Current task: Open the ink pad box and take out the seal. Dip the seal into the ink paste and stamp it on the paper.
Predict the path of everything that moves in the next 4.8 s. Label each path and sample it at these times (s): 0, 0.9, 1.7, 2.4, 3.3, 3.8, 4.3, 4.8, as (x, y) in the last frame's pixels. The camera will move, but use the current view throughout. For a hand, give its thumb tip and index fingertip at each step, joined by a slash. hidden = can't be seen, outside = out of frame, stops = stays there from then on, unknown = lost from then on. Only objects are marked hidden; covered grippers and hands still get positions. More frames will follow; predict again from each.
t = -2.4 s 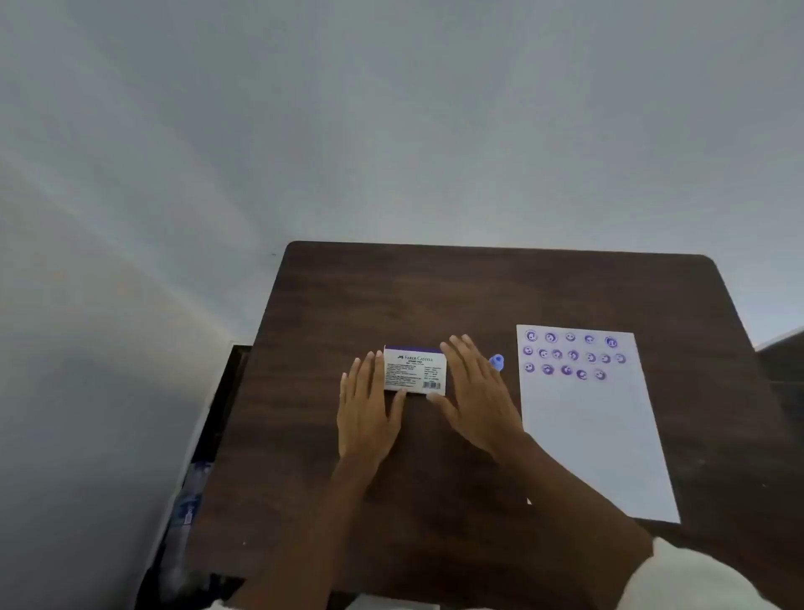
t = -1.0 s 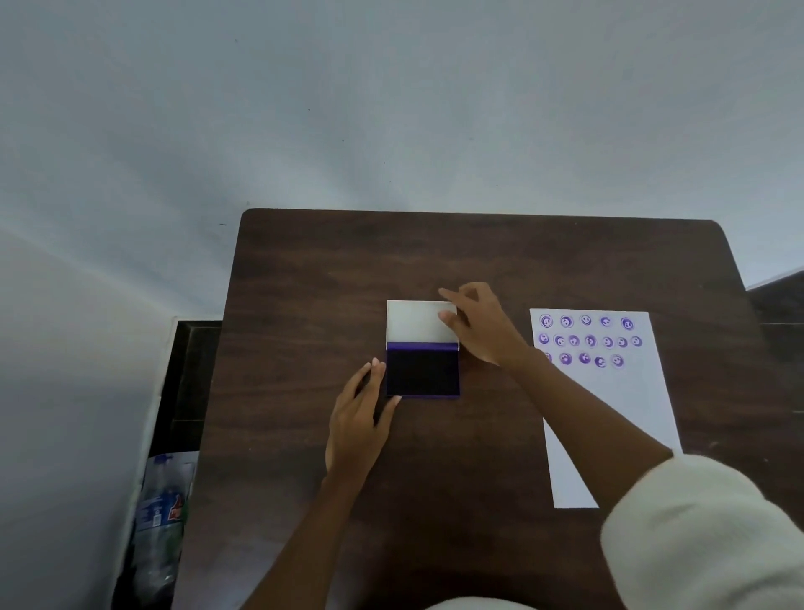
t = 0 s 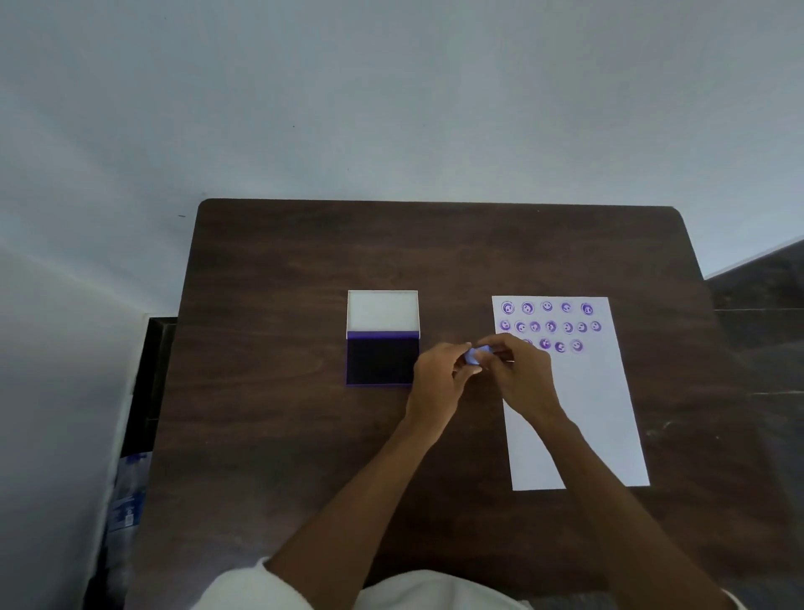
small blue seal stamp: (480, 355) (462, 345) (373, 351) (372, 352) (390, 354) (395, 368) (394, 365) (439, 372)
left hand: (475, 363)/(465, 350) (401, 335)/(397, 313) (382, 379)/(345, 335) (380, 378)/(343, 335) (378, 376)/(341, 334) (379, 378)/(341, 334) (380, 377)/(343, 333) (382, 384)/(344, 333)
right hand: (480, 351)/(480, 346) (460, 342)/(461, 336) (380, 373)/(381, 351) (387, 382)/(378, 350) (396, 365)/(395, 348) (405, 394)/(398, 368) (405, 391)/(395, 362) (442, 374)/(437, 368)

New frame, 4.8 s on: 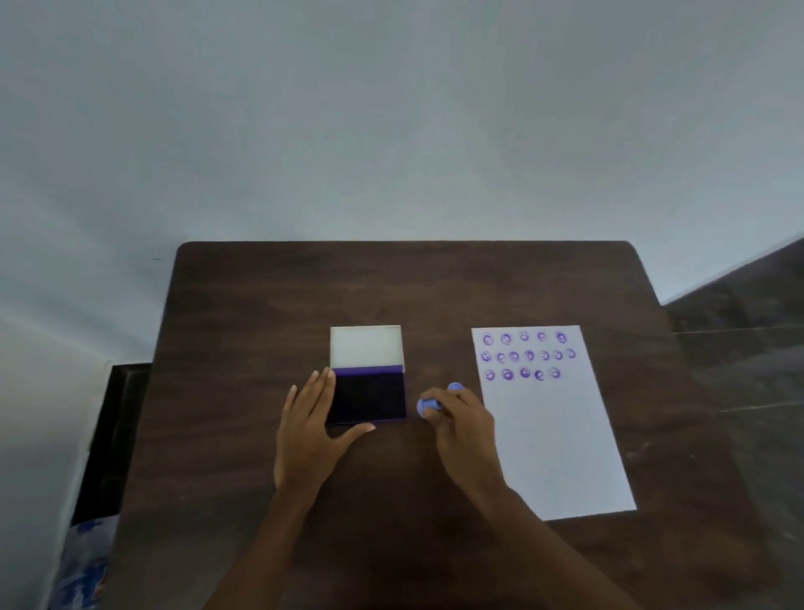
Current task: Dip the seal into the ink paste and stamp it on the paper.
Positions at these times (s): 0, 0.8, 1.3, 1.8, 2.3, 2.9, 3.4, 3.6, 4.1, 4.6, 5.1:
small blue seal stamp: (427, 406) (581, 369) (572, 370) (570, 373) (568, 372) (644, 362) (485, 397) (403, 399) (377, 402) (417, 397) (596, 375)
left hand: (369, 422)/(329, 371) (512, 470)/(491, 421) (518, 476)/(491, 424) (522, 477)/(494, 425) (524, 480)/(496, 427) (521, 475)/(496, 424) (356, 435)/(317, 402) (344, 434)/(306, 397) (375, 422)/(331, 383) (381, 423)/(325, 372) (513, 448)/(508, 413)
right hand: (429, 408)/(423, 402) (581, 371)/(580, 365) (570, 377)/(572, 363) (588, 379)/(577, 371) (588, 382)/(575, 374) (637, 361)/(641, 356) (486, 394)/(483, 392) (402, 400)/(400, 393) (378, 418)/(372, 394) (423, 403)/(415, 389) (591, 374)/(595, 369)

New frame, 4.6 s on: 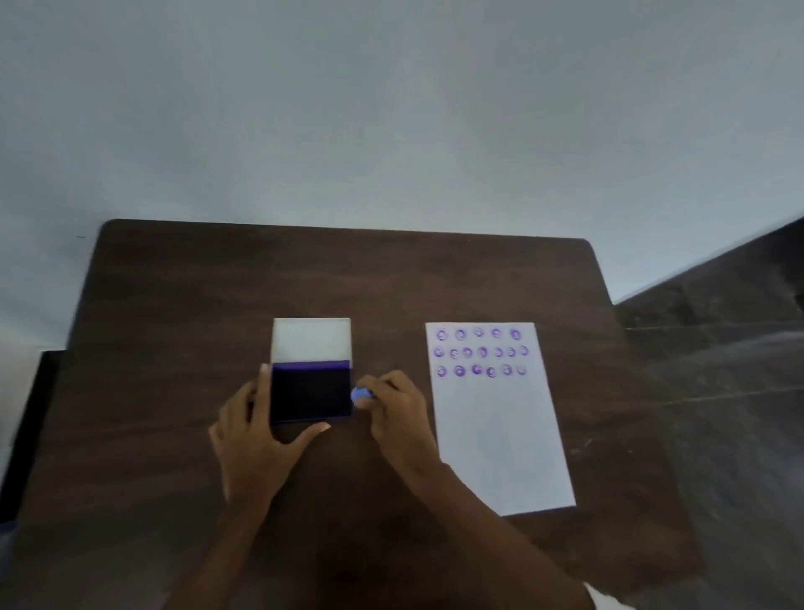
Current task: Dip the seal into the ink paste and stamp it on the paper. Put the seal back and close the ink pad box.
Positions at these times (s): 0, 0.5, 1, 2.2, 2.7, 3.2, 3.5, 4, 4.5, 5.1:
small blue seal stamp: (361, 395) (550, 373) (535, 366) (524, 367) (525, 368) (584, 378) (466, 393) (412, 385) stops
left hand: (322, 422)/(263, 367) (459, 447)/(456, 411) (459, 450)/(451, 412) (460, 451)/(451, 413) (459, 452)/(451, 414) (449, 433)/(436, 401) (418, 404)/(385, 365) (413, 392)/(377, 363) (407, 395)/(374, 364) (405, 396)/(374, 364)
right hand: (367, 401)/(360, 387) (540, 373)/(545, 367) (527, 368)/(532, 360) (519, 381)/(524, 363) (519, 381)/(521, 367) (571, 376)/(574, 368) (458, 393)/(463, 380) (409, 393)/(417, 386) (402, 395)/(409, 385) (397, 396)/(404, 387)

